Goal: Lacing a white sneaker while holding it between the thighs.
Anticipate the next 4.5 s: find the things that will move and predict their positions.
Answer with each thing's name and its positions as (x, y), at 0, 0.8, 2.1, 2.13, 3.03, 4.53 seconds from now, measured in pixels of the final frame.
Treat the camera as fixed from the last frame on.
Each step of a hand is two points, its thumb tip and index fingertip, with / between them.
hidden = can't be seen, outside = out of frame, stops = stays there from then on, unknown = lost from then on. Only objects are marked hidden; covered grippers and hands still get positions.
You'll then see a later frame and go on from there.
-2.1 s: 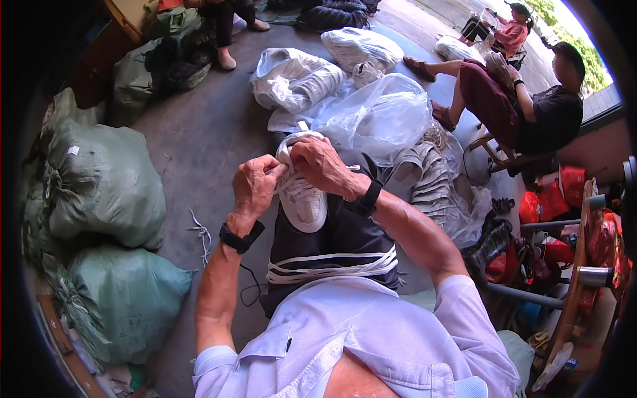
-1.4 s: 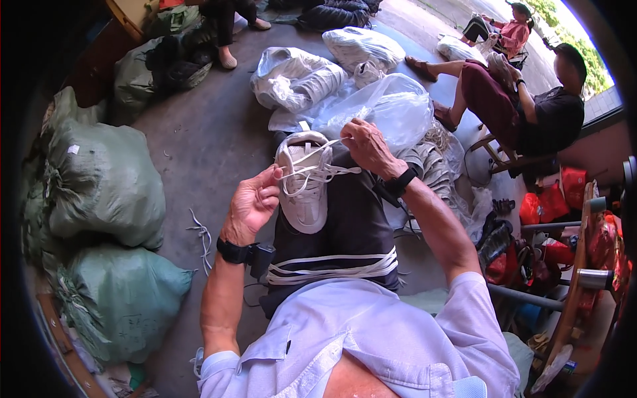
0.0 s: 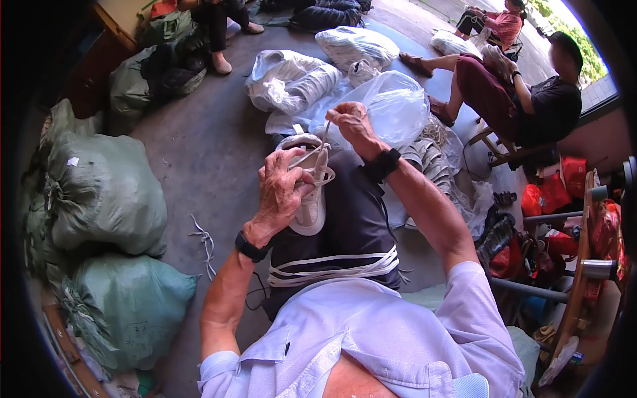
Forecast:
white sneaker: hidden hidden (291, 180) (292, 182) (305, 194) (301, 179)
white shoelace: (318, 161) (304, 179) hidden hidden hidden hidden
left hand: (310, 189)/(308, 183) (264, 168)/(277, 170) (249, 160)/(268, 154) (248, 162)/(266, 156) (321, 213)/(266, 173) (311, 213)/(275, 174)
right hand: (325, 115)/(326, 123) (321, 155)/(322, 148) (308, 165)/(315, 159) (309, 164)/(314, 160) (321, 179)/(324, 157) (330, 220)/(333, 214)

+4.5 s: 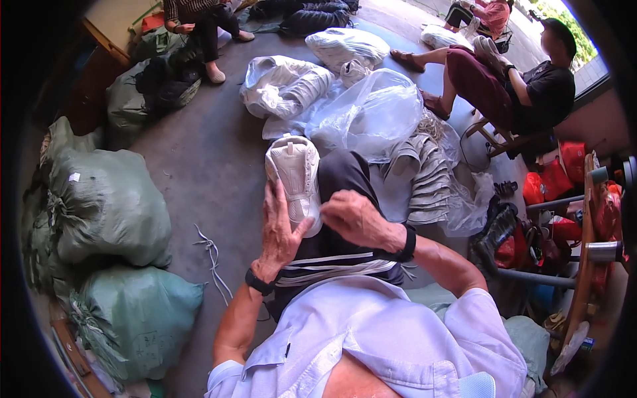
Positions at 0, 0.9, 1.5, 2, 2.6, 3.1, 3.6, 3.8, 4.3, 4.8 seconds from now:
white shoelace: hidden (365, 183) (362, 197) (336, 202) (370, 211) (372, 208) (365, 200) (364, 198) stops
left hand: (309, 215)/(271, 179) (285, 226)/(291, 240) (313, 227)/(317, 232) (304, 227)/(307, 232) (311, 228)/(313, 232) (299, 207)/(301, 217) (291, 193)/(283, 198) stops
right hand: (328, 220)/(331, 214) (434, 147)/(433, 152) (331, 220)/(327, 211) (354, 199)/(353, 191) (322, 231)/(322, 227) (321, 215)/(322, 211) (310, 193)/(315, 191) (307, 194)/(314, 191) stops

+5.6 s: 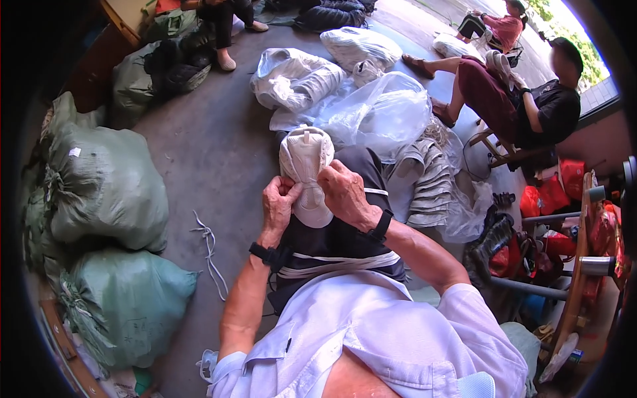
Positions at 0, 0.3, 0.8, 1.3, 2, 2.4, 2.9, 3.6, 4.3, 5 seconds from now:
white sneaker: (308, 174) (307, 174) (305, 175) (300, 176) (306, 174) (308, 173) (317, 171) stops
white shoelace: (374, 191) (372, 190) (373, 186) (371, 185) (374, 183) (369, 182) (367, 182) (291, 181) (296, 180) (306, 179)
left hand: (300, 183)/(296, 186) (300, 183)/(294, 187) (303, 182)/(297, 186) (303, 182)/(297, 186) (303, 183)/(298, 187) (301, 184)/(301, 175) (297, 181)/(296, 179) (217, 186)/(228, 184) (199, 186)/(199, 180) (73, 293)/(71, 288)
right hand: (324, 184)/(325, 180) (320, 187)/(323, 183) (324, 186)/(326, 177) (324, 182)/(324, 176) (323, 183)/(324, 179) (317, 181)/(320, 177) (315, 182)/(318, 177) (320, 180)/(322, 173) (327, 179)/(328, 173) (481, 195)/(483, 200)

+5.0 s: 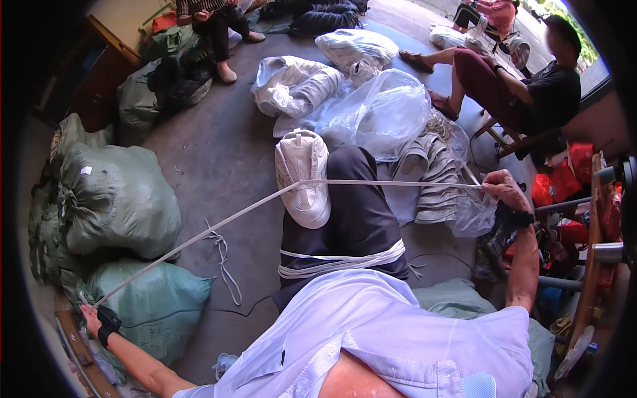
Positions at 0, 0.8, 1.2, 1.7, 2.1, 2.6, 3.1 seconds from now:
white shoelace: (302, 182) (302, 184) (301, 186) (315, 187) (308, 183) (310, 183) (314, 181)
left hand: (88, 302)/(86, 297) (82, 290)/(80, 285) (80, 278)/(82, 274) (297, 194)/(306, 198) (320, 199)/(322, 201) (329, 206)/(333, 207) (333, 210)/(338, 213)
right hand: (483, 186)/(486, 192) (548, 222)/(546, 229) (550, 195)/(545, 196) (333, 233)/(339, 223) (323, 202)/(330, 174) (337, 202)/(336, 199) (351, 209)/(343, 202)

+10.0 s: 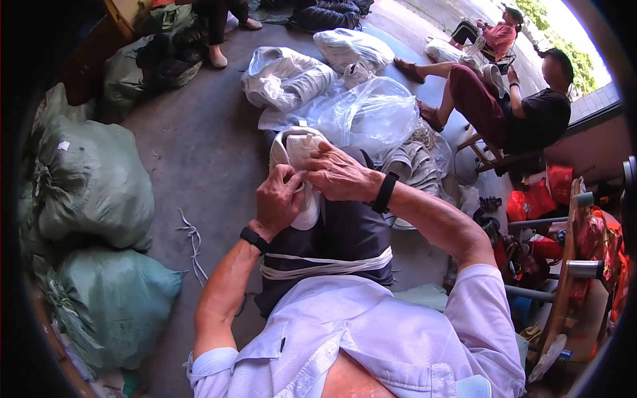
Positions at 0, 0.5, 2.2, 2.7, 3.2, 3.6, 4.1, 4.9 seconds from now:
white sneaker: (299, 171) (301, 171) (314, 168) (296, 174) stops
white shoelace: (301, 181) (306, 185) (343, 162) (316, 164) (306, 177) (300, 177) (293, 180) (292, 181)
left hand: (302, 188)/(303, 172) (306, 190)/(307, 173) (314, 181)/(312, 178) (298, 186)/(296, 179) (262, 167)/(272, 170) (121, 221)/(132, 221) (251, 180)/(259, 177) (102, 320)/(101, 319)

